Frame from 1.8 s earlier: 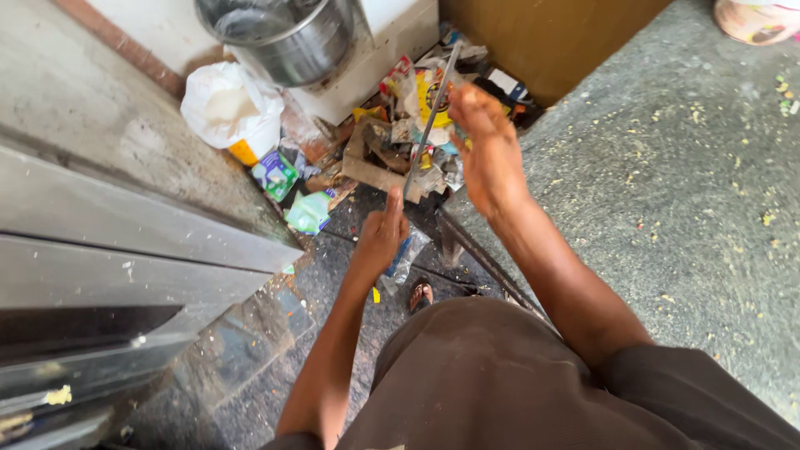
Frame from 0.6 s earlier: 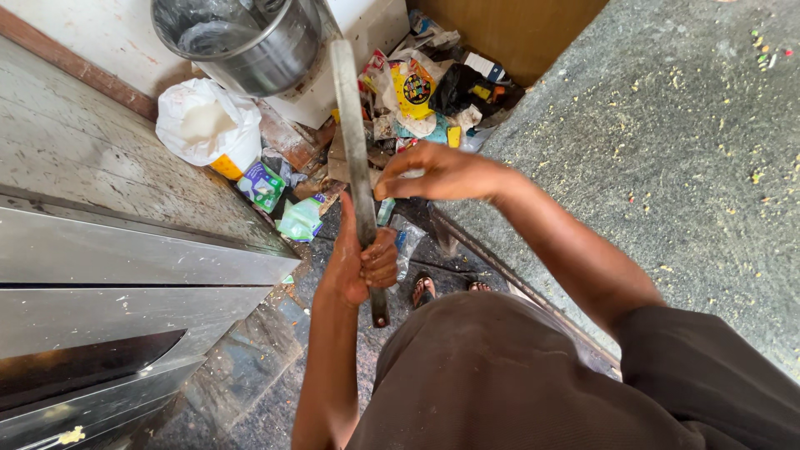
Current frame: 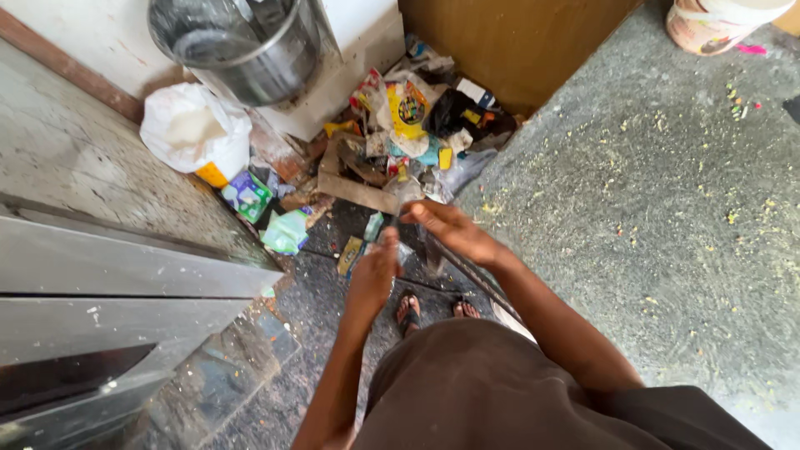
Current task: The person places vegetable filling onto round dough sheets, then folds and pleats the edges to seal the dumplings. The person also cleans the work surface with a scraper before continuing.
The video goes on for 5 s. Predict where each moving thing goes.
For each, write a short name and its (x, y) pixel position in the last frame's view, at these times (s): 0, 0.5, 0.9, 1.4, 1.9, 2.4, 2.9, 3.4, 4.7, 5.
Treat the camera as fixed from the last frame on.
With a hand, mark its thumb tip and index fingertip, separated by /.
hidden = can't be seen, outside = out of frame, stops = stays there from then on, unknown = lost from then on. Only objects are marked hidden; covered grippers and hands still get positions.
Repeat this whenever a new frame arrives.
long metal spatula with red handle: (402, 219) (494, 182) (519, 207) (535, 210) (492, 186) (479, 183) (481, 223) (501, 191) (499, 207) (536, 167)
left hand: (386, 233)/(393, 274) (344, 186)/(427, 177) (392, 167)/(491, 178) (451, 147)/(563, 164) (408, 99)/(485, 69) (420, 99)/(394, 54) (409, 144)/(395, 52) (454, 195)/(445, 86) (461, 213)/(445, 113) (458, 219)/(446, 124)
right hand: (427, 216)/(418, 205) (497, 196)/(502, 161) (520, 219)/(528, 186) (535, 236)/(553, 202) (493, 203)/(504, 160) (490, 179)/(469, 148) (481, 209)/(453, 195) (496, 196)/(493, 159) (509, 214)/(488, 190) (535, 183)/(526, 151)

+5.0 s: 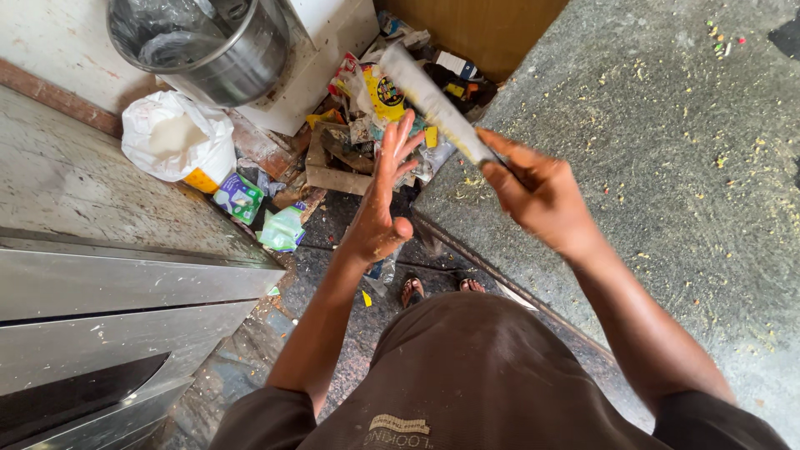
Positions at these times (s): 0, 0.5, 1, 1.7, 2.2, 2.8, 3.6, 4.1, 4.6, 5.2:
long metal spatula with red handle: (488, 160) (473, 195) (440, 227) (439, 208) (437, 223) (418, 230) (407, 179) (381, 149) (316, 220) (488, 164)
left hand: (399, 230)/(385, 123) (403, 223)/(389, 124) (392, 215)/(399, 128) (393, 169)/(321, 129) (344, 151)/(286, 140) (357, 160)/(363, 158) (362, 186)/(384, 183) (381, 212)/(394, 250) (322, 292)/(340, 322) (417, 252)/(420, 226)
right hand: (487, 178)/(477, 142) (477, 194)/(457, 169) (451, 243)/(429, 210) (442, 217)/(436, 186) (440, 234)/(428, 207) (420, 232)/(404, 210) (399, 200)/(401, 163) (374, 83)/(363, 96) outside (482, 182)/(483, 176)

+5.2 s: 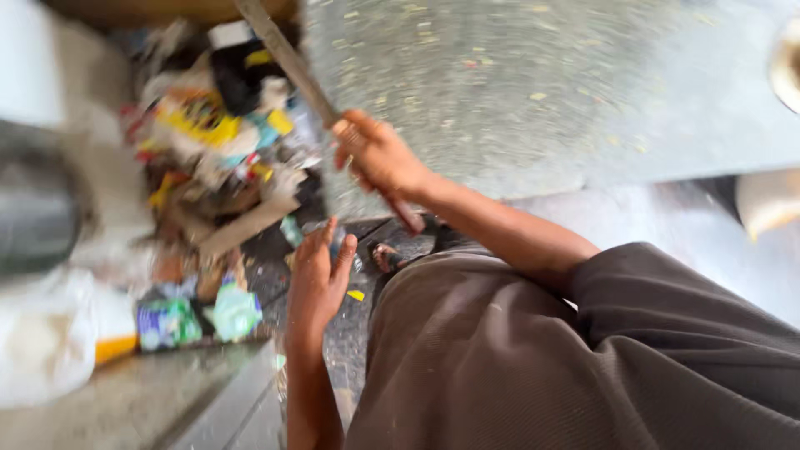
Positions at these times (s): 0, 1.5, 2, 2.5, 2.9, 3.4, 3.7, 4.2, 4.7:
long metal spatula with red handle: (330, 117) (645, 141) (549, 175) (530, 165) (696, 174) (565, 147) (724, 149) (533, 132) (644, 85)
left hand: (351, 244)/(331, 220) (467, 160)/(430, 135) (394, 213)/(374, 197) (409, 204)/(385, 190) (403, 206)/(388, 188) (399, 210)/(382, 194) (395, 210)/(377, 194) (390, 217)/(371, 197) (393, 219)/(376, 202)
right hand: (340, 138)/(336, 131) (640, 158)/(653, 135) (549, 187)/(560, 162) (539, 180)/(540, 156) (693, 178)/(700, 168) (579, 166)/(571, 140) (718, 143)/(720, 133) (546, 143)/(540, 119) (646, 108)/(643, 105)

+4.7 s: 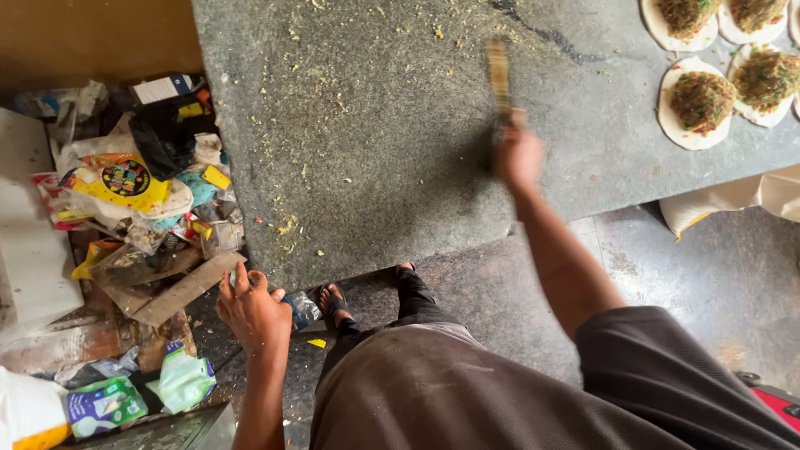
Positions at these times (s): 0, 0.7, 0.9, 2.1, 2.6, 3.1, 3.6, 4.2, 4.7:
long metal spatula with red handle: (505, 119) (597, 130) (573, 88) (312, 228) (256, 320) (193, 386) (337, 188) (581, 129) (562, 43)
left hand: (278, 292)/(257, 279) (311, 287)/(280, 274) (315, 292)/(282, 281) (316, 308)/(317, 288) (270, 382)/(287, 383) (211, 425)/(238, 440) (280, 307)/(257, 296) (310, 258)/(288, 277) (358, 241)/(332, 270)
right hand: (510, 139)/(509, 135) (593, 122)/(600, 109) (567, 92)/(572, 72) (313, 240)/(303, 225) (234, 223)/(223, 224) (242, 255)/(237, 269) (336, 196)/(336, 182) (584, 120)/(595, 108) (562, 55)/(562, 47)

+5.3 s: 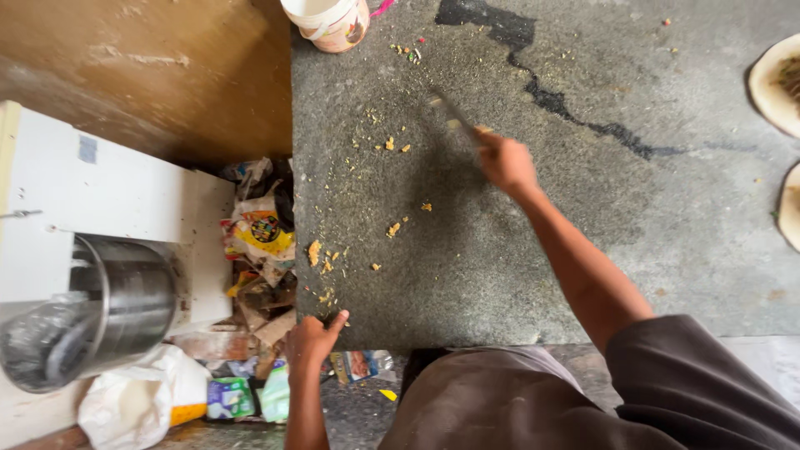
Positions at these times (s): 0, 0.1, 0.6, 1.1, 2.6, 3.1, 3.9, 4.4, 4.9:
long metal spatula with red handle: (485, 140) (529, 140) (621, 142) (391, 157) (451, 173) (423, 217) (429, 174) (500, 222) (399, 250)
left hand: (348, 315)/(324, 339) (343, 318)/(319, 339) (337, 330)/(308, 341) (340, 335)/(315, 348) (357, 332)/(330, 338) (356, 328)/(333, 331) (354, 323)/(331, 328) (344, 326)/(327, 342) (333, 330)/(325, 343)
right hand: (485, 150)/(482, 140) (531, 149)/(529, 128) (609, 137)/(613, 125) (402, 159)/(399, 148) (444, 178)/(433, 162) (425, 223)/(410, 208) (434, 176)/(429, 160) (490, 224)/(489, 205) (395, 257)/(391, 242)

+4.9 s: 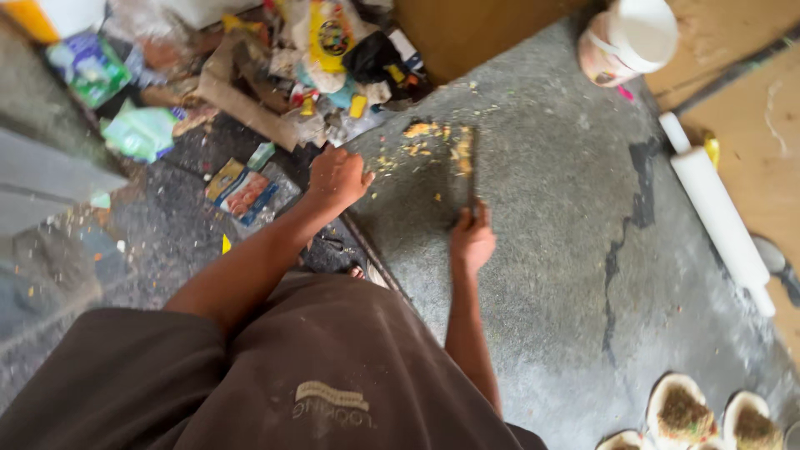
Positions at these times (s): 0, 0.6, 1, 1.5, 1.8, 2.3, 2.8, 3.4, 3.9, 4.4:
long metal spatula with red handle: (474, 210) (476, 181) (435, 210) (475, 269) (473, 264) (376, 215) (320, 64) outside outside outside
left hand: (371, 177)/(350, 172) (372, 182)/(352, 184) (372, 178)/(355, 181) (359, 165)/(343, 141) (343, 158)/(329, 129) (252, 140)/(245, 119) (228, 100)/(255, 106) (230, 79)/(224, 47) (230, 12)/(228, 1) (196, 17)/(185, 24)
right hand: (466, 209)/(477, 199) (481, 190)/(481, 178) (442, 210)/(440, 201) (476, 273)/(483, 262) (473, 270)/(481, 261) (377, 216)/(384, 207) (328, 59)/(325, 52) (242, 19)/(243, 30) outside outside

